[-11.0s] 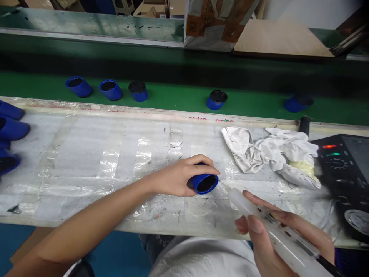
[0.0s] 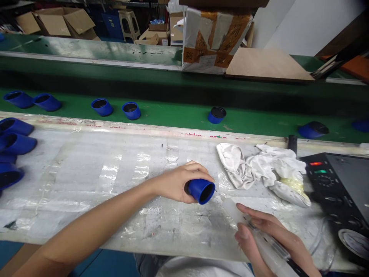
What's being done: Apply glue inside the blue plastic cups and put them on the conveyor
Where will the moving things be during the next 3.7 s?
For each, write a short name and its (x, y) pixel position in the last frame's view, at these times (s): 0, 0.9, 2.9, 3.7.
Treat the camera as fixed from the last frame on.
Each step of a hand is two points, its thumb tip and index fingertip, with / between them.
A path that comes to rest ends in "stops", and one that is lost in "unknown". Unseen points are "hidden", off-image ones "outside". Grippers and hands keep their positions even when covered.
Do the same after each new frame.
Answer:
translucent glue syringe: (259, 239) (256, 240) (242, 247) (256, 239)
right hand: (238, 221)/(243, 225) (234, 227)/(240, 225) (230, 234)/(231, 240) (236, 222)/(241, 225)

